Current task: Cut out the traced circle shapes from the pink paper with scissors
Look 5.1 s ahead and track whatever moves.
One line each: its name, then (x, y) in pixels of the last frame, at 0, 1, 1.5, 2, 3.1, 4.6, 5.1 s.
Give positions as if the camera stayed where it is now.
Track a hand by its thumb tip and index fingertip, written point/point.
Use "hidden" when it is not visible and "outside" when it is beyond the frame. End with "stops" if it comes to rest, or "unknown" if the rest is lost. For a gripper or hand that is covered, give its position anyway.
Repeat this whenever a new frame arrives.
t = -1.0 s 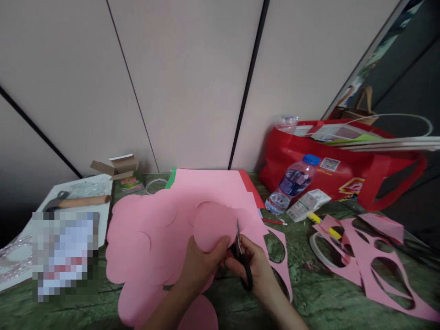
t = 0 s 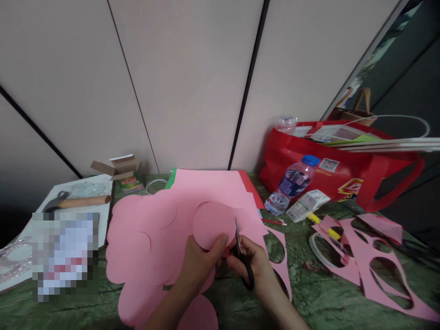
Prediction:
left hand: (225, 235)/(220, 260) (223, 232)/(219, 260) (229, 237)/(226, 248) (229, 238)/(224, 249) (225, 237)/(220, 260) stops

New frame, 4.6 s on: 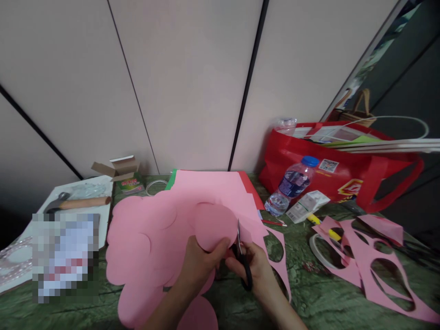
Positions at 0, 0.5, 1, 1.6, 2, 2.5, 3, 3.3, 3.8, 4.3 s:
black-handled scissors: (241, 255) (241, 255) (241, 254) (241, 254) (241, 253) (242, 252) (243, 253) (243, 252) (247, 249) (246, 247)
right hand: (222, 263)/(230, 256) (223, 262)/(227, 257) (222, 263)/(231, 258) (223, 259)/(229, 256) (222, 259)/(230, 259) (222, 265)/(228, 234) (223, 261)/(230, 251) (223, 259)/(232, 253) (228, 248)/(234, 249) (232, 242)/(234, 244)

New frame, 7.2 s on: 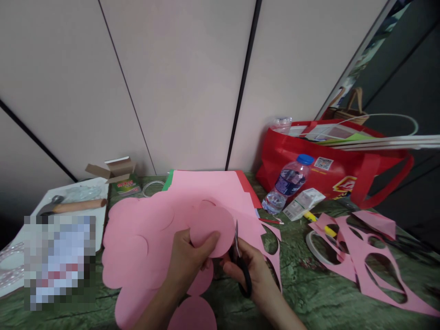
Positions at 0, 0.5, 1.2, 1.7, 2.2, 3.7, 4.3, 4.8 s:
black-handled scissors: (239, 258) (239, 258) (258, 246) (239, 257) (239, 258) (257, 247) (245, 254) (240, 258)
pink paper circle: (212, 232) (213, 233) (220, 238) (212, 229) (213, 230) (219, 236) (214, 229) (214, 229)
left hand: (219, 233)/(209, 261) (220, 233)/(212, 262) (225, 240)/(217, 259) (217, 228)/(208, 256) (218, 229)/(209, 258) (223, 236)/(214, 262) (216, 228)/(209, 254) (216, 230)/(207, 253)
right hand: (221, 265)/(224, 258) (220, 264)/(222, 259) (240, 238)/(243, 235) (220, 262)/(220, 252) (220, 263)/(223, 257) (238, 241)/(242, 235) (224, 254)/(228, 251) (222, 261)/(226, 261)

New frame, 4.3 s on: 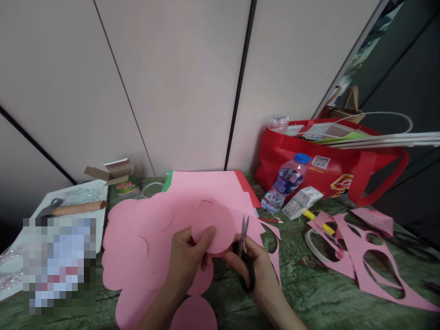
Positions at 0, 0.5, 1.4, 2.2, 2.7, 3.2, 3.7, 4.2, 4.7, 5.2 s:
black-handled scissors: (244, 253) (239, 258) (244, 252) (253, 248) (245, 254) (237, 260) (238, 259) (238, 260) (239, 259) (248, 250)
right hand: (224, 254)/(228, 250) (221, 261)/(225, 261) (224, 250)/(228, 254) (231, 244)/(236, 240) (223, 253)/(227, 250) (219, 266)/(221, 262) (221, 264)/(221, 262) (221, 267)/(223, 262) (219, 266)/(223, 262) (228, 246)/(231, 250)

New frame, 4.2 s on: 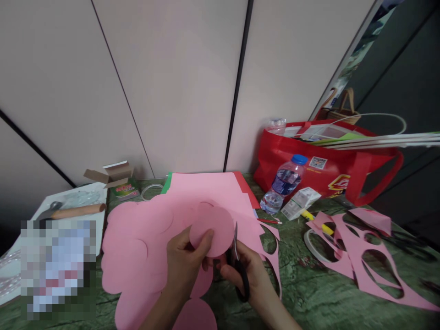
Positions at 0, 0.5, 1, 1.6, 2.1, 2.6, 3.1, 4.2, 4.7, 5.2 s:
black-handled scissors: (237, 261) (238, 260) (247, 251) (257, 247) (256, 247) (245, 255) (236, 261) (237, 262) (245, 254) (255, 249)
pink paper circle: (212, 232) (213, 233) (213, 232) (218, 237) (216, 235) (213, 237) (209, 237) (210, 239) (210, 239) (215, 240)
right hand: (220, 268)/(223, 264) (218, 267)/(222, 264) (228, 247)/(230, 251) (239, 241)/(243, 237) (236, 242)/(241, 238) (222, 258)/(229, 252) (217, 268)/(219, 260) (217, 271)/(224, 265) (223, 253)/(228, 255) (234, 245)/(240, 236)

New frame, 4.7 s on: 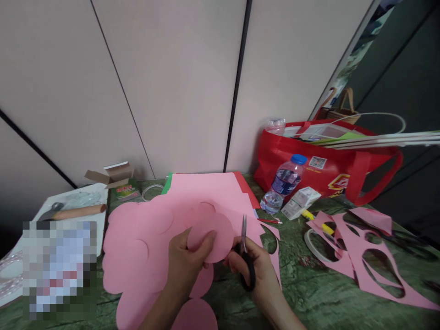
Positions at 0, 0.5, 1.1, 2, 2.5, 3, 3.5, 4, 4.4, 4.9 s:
black-handled scissors: (245, 253) (255, 248) (235, 262) (236, 263) (236, 263) (236, 262) (239, 258) (233, 260) (237, 254) (241, 250)
pink paper circle: (210, 238) (215, 240) (207, 233) (209, 236) (209, 237) (208, 236) (207, 233) (185, 223) (160, 226) (154, 226)
left hand: (214, 234)/(206, 256) (218, 235)/(211, 258) (209, 228)/(205, 255) (212, 229)/(208, 254) (212, 229)/(209, 257) (212, 230)/(207, 254) (210, 228)/(206, 253) (189, 219)/(183, 214) (155, 223)/(151, 212) (146, 225)/(139, 216)
right hand: (224, 253)/(228, 255) (235, 245)/(241, 236) (218, 273)/(215, 260) (218, 275)/(218, 263) (216, 269)/(217, 266) (215, 269)/(215, 264) (219, 261)/(224, 259) (214, 265)/(218, 255) (218, 258)/(224, 246) (222, 254)/(229, 242)

